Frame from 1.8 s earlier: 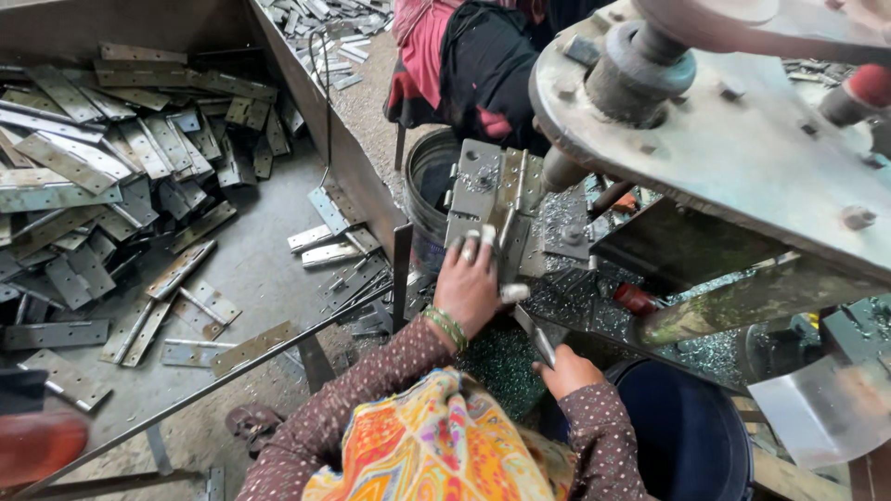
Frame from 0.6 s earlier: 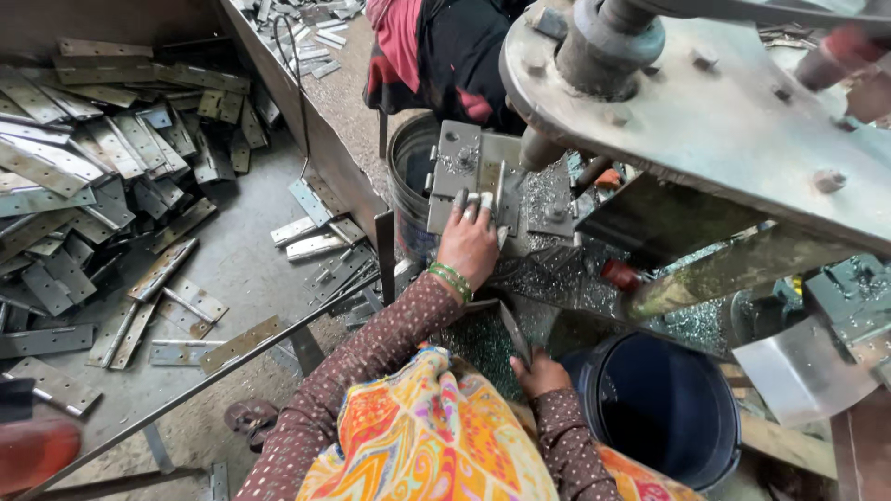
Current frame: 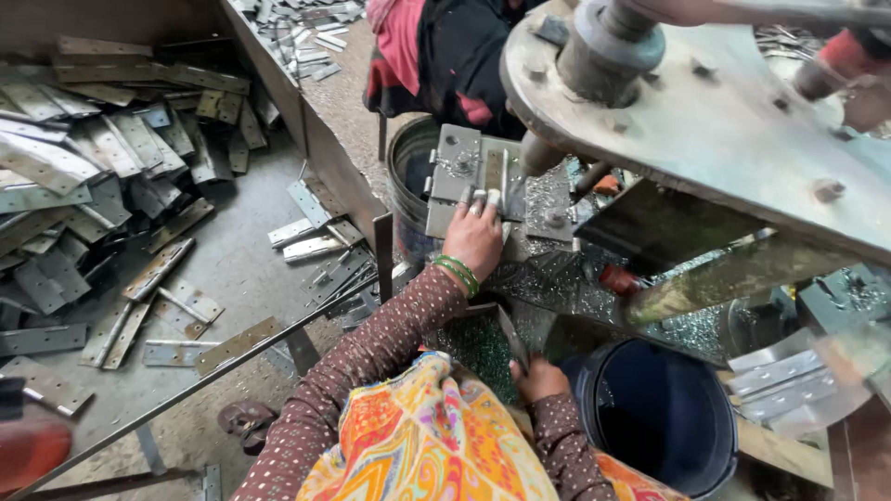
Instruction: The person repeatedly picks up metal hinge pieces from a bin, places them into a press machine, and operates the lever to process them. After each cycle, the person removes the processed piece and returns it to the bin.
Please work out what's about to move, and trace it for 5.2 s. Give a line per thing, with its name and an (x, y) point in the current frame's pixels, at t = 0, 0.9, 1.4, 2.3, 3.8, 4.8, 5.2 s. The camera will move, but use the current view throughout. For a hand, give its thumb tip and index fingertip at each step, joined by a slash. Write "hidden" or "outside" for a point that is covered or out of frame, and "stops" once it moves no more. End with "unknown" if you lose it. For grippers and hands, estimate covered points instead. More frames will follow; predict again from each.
metal press lever handle: (512, 335) (521, 311) (532, 327) (511, 330) (521, 317) (531, 317) (532, 317)
steel hinge with holes: (501, 185) (497, 179) (517, 242) (500, 214) (497, 170) (504, 157) (504, 157)
brownish steel hinge: (237, 347) (237, 347) (237, 347) (237, 347) (237, 347) (214, 353) (206, 354)
left hand: (492, 228)/(488, 216) (504, 234)/(494, 232) (510, 267)/(514, 252) (505, 240)/(491, 213) (494, 225)/(485, 216) (240, 368)/(234, 338) (213, 371)/(222, 344)
right hand: (509, 361)/(527, 359) (537, 317)/(549, 329) (560, 309)/(568, 315) (510, 355)/(531, 344) (519, 347)/(543, 342) (529, 350)/(554, 358) (530, 348)/(559, 353)

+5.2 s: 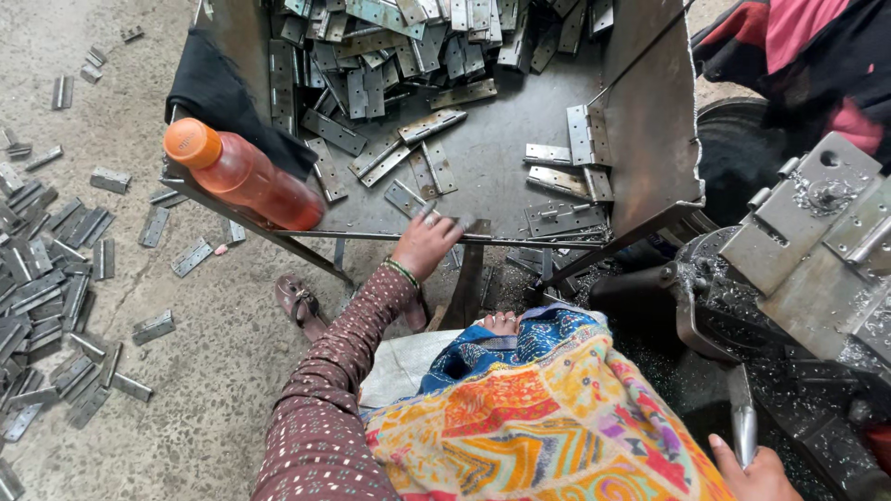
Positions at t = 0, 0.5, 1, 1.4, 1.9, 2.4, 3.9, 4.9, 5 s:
metal press lever handle: (742, 411) (743, 422) (765, 421) (777, 416) (734, 414) (755, 410) (737, 415) (763, 421) (774, 418)
brownish steel hinge: (454, 225) (636, 200) outside (883, 332) outside outside outside outside outside
left hand: (441, 238)/(460, 222) (599, 228)/(627, 215) (806, 336)/(807, 291) (791, 359)/(800, 323) (827, 339)/(818, 305) (797, 341)/(807, 316) (851, 282)/(838, 274) (857, 325)/(845, 305) (827, 370)/(809, 347)
right hand: (712, 436)/(742, 468) (717, 444)/(743, 472) (738, 448)/(768, 471) (750, 444)/(782, 465) (715, 441)/(739, 464) (730, 442)/(755, 462) (719, 439)/(743, 459) (752, 440)/(756, 468) (799, 443)/(792, 464)

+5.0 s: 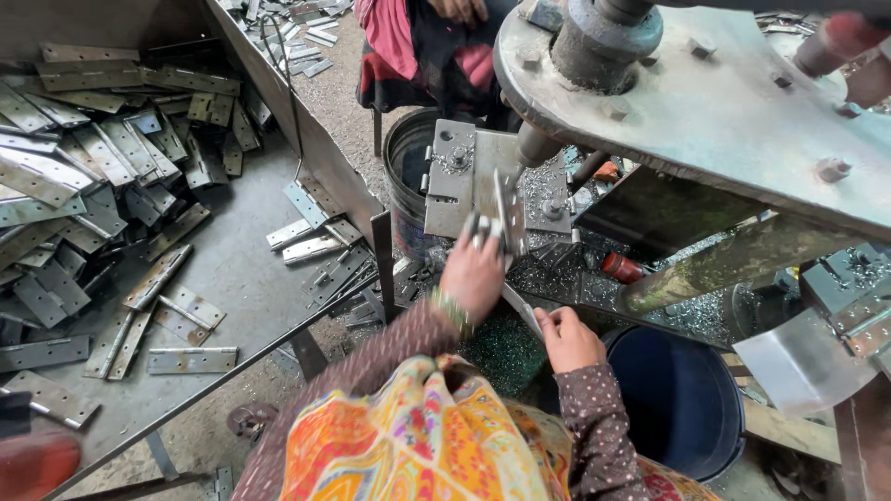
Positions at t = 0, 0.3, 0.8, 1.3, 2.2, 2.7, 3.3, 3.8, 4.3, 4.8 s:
metal press lever handle: (523, 309) (534, 325) (527, 314) (518, 322) (511, 327) (515, 327) (513, 328) (511, 329) (527, 315) (530, 320)
brownish steel hinge: (505, 213) (524, 263) (480, 207) (495, 216) (494, 205) (497, 185) (496, 168) (490, 153) (499, 157) (499, 157)
left hand: (508, 262)/(495, 255) (508, 285)/(508, 273) (468, 229)/(463, 204) (504, 251)/(489, 235) (493, 247)/(485, 220) (492, 233)/(483, 218) (492, 229)/(488, 223) (484, 208)/(482, 200) (310, 266)/(301, 256) (141, 299)/(126, 279)
right hand: (541, 314)/(553, 328) (562, 305)/(571, 310) (543, 316)/(556, 322) (510, 349)/(540, 348) (510, 354)/(529, 356) (510, 358)/(529, 360) (506, 360)/(528, 361) (514, 350)/(531, 347) (525, 345)/(547, 356) (511, 346)/(529, 355)

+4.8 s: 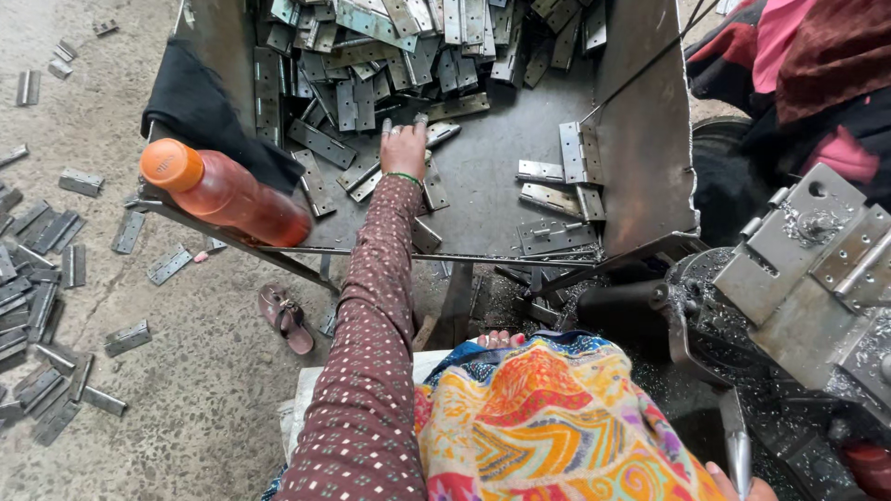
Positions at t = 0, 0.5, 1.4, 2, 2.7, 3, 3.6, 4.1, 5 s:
metal press lever handle: (735, 434) (740, 435) (745, 441) (741, 426) (710, 423) (705, 424) (708, 427) (734, 425) (720, 431)
rust-stained steel hinge: (430, 136) (447, 158) (766, 248) (805, 314) (818, 286) (809, 292) (835, 279) (855, 252) (860, 244)
left hand: (423, 148)/(426, 126) (428, 163)/(437, 140) (744, 296)/(773, 278) (822, 382)/(813, 336) (811, 327)/(815, 302) (816, 336)/(813, 308) (819, 327)/(813, 315) (825, 301)/(815, 291) (832, 292)/(817, 281)
right hand: (690, 437)/(698, 461) (708, 453)/(724, 483) (720, 461)/(742, 489) (720, 456)/(739, 476) (691, 450)/(707, 473) (689, 451)/(706, 466) (694, 451)/(711, 469) (712, 452)/(732, 470) (704, 453)/(723, 473)

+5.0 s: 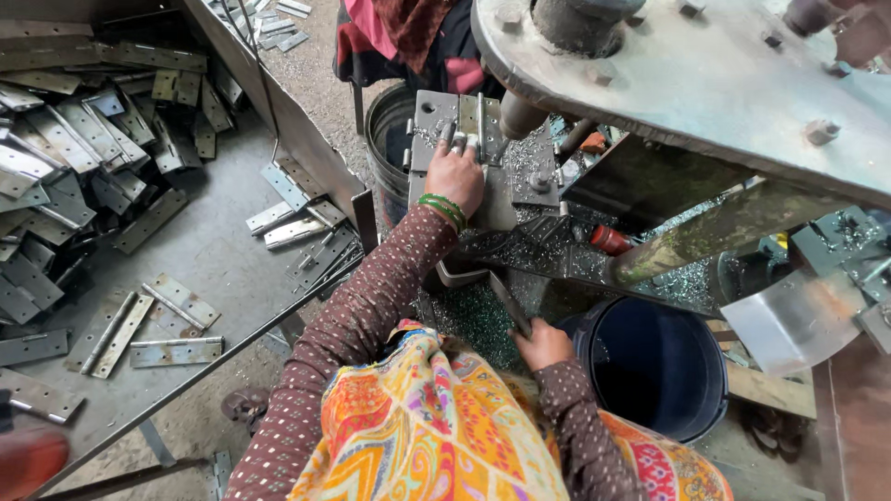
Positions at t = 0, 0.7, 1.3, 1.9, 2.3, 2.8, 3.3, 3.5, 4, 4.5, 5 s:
metal press lever handle: (510, 305) (510, 300) (502, 310) (534, 303) (522, 295) (512, 294) (499, 303) (508, 288) (503, 288) (500, 303) (501, 298)
rust-stained steel hinge: (479, 131) (478, 132) (483, 135) (498, 226) (475, 189) (482, 207) (478, 184) (476, 177) (472, 169) (472, 167) (478, 139)
left hand: (474, 174)/(466, 173) (474, 178)/(467, 180) (475, 177)/(468, 177) (492, 261)/(495, 242) (509, 203)/(503, 191) (491, 241)/(465, 212) (476, 232)/(467, 205) (476, 215)/(466, 197) (470, 206)/(463, 191) (472, 205)/(465, 198) (477, 208)/(469, 204)
right hand: (511, 327)/(532, 328) (509, 331)/(529, 332) (504, 333)/(522, 333) (566, 282)/(565, 288) (557, 285)/(563, 288) (525, 292)/(542, 295) (501, 333)/(517, 330) (509, 323)/(530, 322) (507, 318)/(527, 317) (502, 329)/(519, 330) (501, 330)/(519, 331)

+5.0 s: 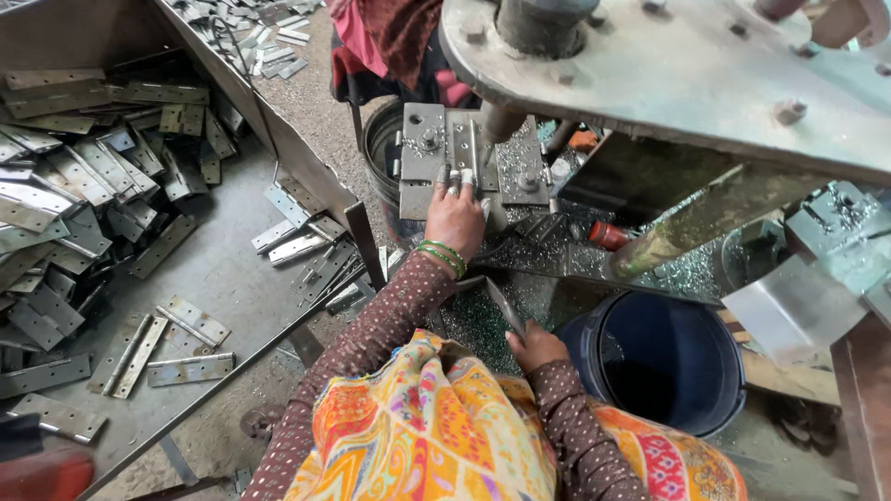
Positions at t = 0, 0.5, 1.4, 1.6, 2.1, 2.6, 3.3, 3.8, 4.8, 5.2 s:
metal press lever handle: (505, 308) (507, 317) (520, 311) (516, 316) (520, 314) (521, 310) (515, 318) (509, 325) (513, 307) (514, 311)
steel hinge with holes: (128, 354) (128, 354) (94, 395) (105, 377) (267, 259) (456, 213) (488, 210) (484, 213) (475, 191) (475, 191)
left hand: (473, 221)/(466, 218) (467, 193)/(463, 191) (117, 375)/(107, 369) (109, 382)/(105, 374) (262, 290)/(261, 262) (447, 237)/(435, 195) (493, 250)/(475, 222) (483, 258)/(469, 230) (472, 233)/(462, 225) (475, 229)/(469, 214)
right hand: (507, 340)/(526, 340) (510, 341)/(523, 336) (500, 339)/(522, 350) (514, 344)/(540, 355) (519, 339)/(548, 346) (521, 338)/(548, 342) (515, 348)/(538, 350) (513, 348)/(531, 351) (516, 338)/(535, 341) (522, 339)/(543, 338)

